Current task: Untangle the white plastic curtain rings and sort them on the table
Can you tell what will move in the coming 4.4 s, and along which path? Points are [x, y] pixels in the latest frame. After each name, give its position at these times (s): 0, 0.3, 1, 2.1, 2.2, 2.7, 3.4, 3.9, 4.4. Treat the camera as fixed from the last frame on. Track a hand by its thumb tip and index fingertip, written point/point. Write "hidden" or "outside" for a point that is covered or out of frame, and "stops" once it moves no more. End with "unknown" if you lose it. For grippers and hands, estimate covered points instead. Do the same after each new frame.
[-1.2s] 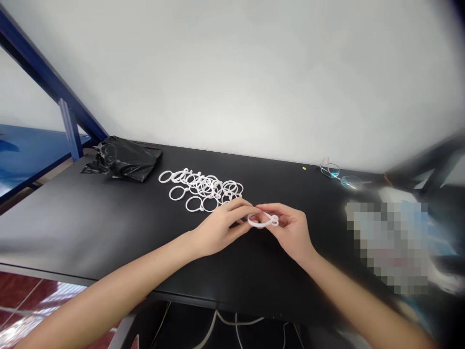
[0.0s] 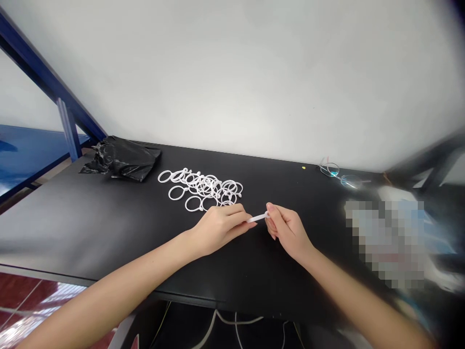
white plastic curtain ring: [258, 217] [243, 199] hidden hidden hidden hidden hidden hidden hidden
pile of white curtain rings: [203, 189] [203, 189] [203, 189] [259, 204] [260, 205] [258, 213] [259, 210] [257, 212] [255, 209]
left hand: [252, 224]/[250, 225] [245, 211]/[237, 218] [175, 171]/[177, 163] [258, 202]/[257, 186] [258, 202]/[256, 184] [245, 239]/[252, 191] [243, 217]/[251, 201] [242, 220]/[239, 201] [243, 219]/[237, 212]
right hand: [268, 205]/[276, 229] [280, 196]/[277, 221] [241, 219]/[244, 188] [261, 219]/[262, 191] [260, 221]/[263, 191] [254, 235]/[256, 200] [263, 218]/[260, 196] [259, 224]/[263, 201] [256, 225]/[258, 219]

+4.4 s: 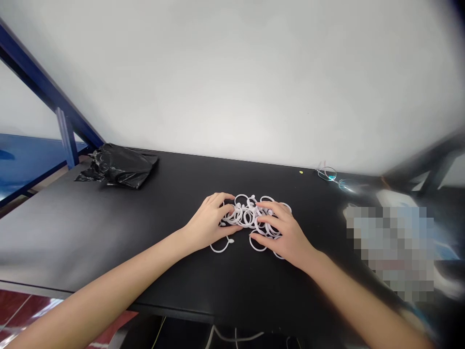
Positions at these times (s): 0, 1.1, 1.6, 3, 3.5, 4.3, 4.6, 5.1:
bunch of white curtain rings: hidden [230, 203] [229, 204] [232, 221] [231, 218] [229, 217] [227, 217] [232, 216]
left hand: [240, 226]/[233, 218] [229, 203]/[245, 208] [229, 204]/[248, 202] [245, 245]/[250, 231] [247, 232]/[250, 197] [240, 220]/[241, 219] [242, 230]/[247, 197] [243, 257]/[250, 194]
right hand: [253, 232]/[256, 226] [269, 203]/[264, 199] [253, 206]/[247, 204] [235, 238]/[231, 210] [232, 242]/[234, 201] [241, 236]/[247, 221] [242, 233]/[242, 226] [253, 223]/[257, 221]

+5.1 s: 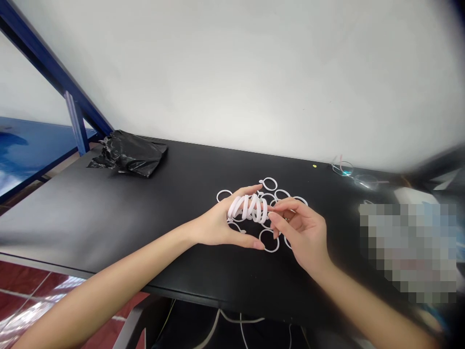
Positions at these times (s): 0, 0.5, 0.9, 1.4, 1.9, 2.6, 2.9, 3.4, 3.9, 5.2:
bunch of white curtain rings: [248, 208] [255, 212] [259, 220] [274, 213] [258, 220] [264, 235] [261, 236] [259, 242] [259, 238] [262, 251]
left hand: [260, 250]/[266, 186] [263, 271]/[280, 209] [270, 280]/[274, 246] [256, 202]/[272, 223] [267, 229]/[282, 260] [282, 260]/[291, 273] [280, 261]/[301, 298] [274, 251]/[271, 293] [278, 251]/[260, 282] [276, 272]/[284, 300]
right hand: [271, 216]/[274, 214] [266, 244]/[276, 242] [248, 244]/[267, 246] [264, 227]/[272, 241] unknown

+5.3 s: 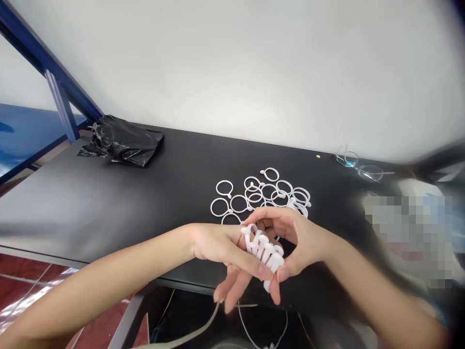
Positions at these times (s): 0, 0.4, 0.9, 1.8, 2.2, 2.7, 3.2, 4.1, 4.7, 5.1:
bunch of white curtain rings: [262, 250] [259, 243] [262, 246] [270, 231] [266, 229] [265, 234] [259, 233] [261, 252] [190, 163] [199, 168]
left hand: [277, 280]/[281, 310] [258, 258]/[254, 268] [258, 268]/[252, 266] [264, 254]/[270, 224] [255, 230]/[270, 218] [258, 232]/[275, 231] [258, 234]/[266, 230] [263, 239]/[277, 246] [183, 170]/[189, 170] [177, 168]/[179, 157]
right hand: [279, 288]/[247, 227] [263, 265]/[263, 240] [273, 237]/[265, 236] [272, 250]/[277, 267] [256, 250]/[256, 261] [265, 230]/[251, 268] [255, 236]/[256, 279] [262, 283]/[252, 305] [282, 189]/[272, 194] [307, 192]/[294, 197]

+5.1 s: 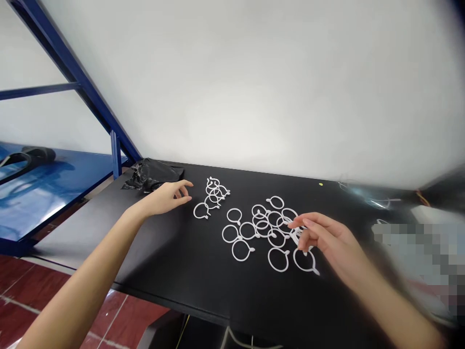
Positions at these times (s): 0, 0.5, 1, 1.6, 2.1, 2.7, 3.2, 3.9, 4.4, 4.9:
bunch of white curtain rings: hidden hidden hidden [248, 230] [263, 235] [266, 243] [261, 233] [238, 211] [244, 215] [241, 210]
left hand: [194, 198]/[196, 189] [242, 244]/[245, 221] [242, 229]/[257, 226] [253, 225]/[258, 213] [264, 230]/[265, 216] [268, 231]/[272, 228] [269, 241]/[267, 222] [236, 188]/[252, 189] [245, 197]/[257, 203] [237, 190]/[254, 197]
right hand: [303, 219]/[295, 224] [293, 255]/[287, 240] [291, 236]/[281, 234] [292, 224]/[293, 211] [280, 236]/[281, 227] [274, 237]/[272, 232] [274, 235]/[270, 233] [239, 251]/[235, 260] [279, 221]/[277, 221] [268, 220]/[263, 218]

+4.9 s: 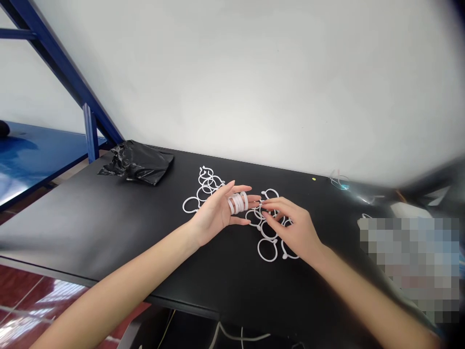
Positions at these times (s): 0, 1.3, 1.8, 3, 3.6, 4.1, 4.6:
bunch of white curtain rings: [238, 203] [246, 215] [249, 217] [275, 253] [282, 249] [264, 227] [262, 221]
left hand: [236, 181]/[252, 189] [248, 196]/[257, 193] [249, 197]/[271, 205] outside/[306, 307] [289, 301]/[265, 287] [259, 239]/[269, 208] [260, 231]/[264, 197]
right hand: [265, 212]/[260, 211] [266, 213]/[259, 206] [276, 221]/[263, 221] [263, 243]/[239, 240] [271, 246]/[258, 228] [267, 231]/[259, 226] [262, 225]/[256, 224]

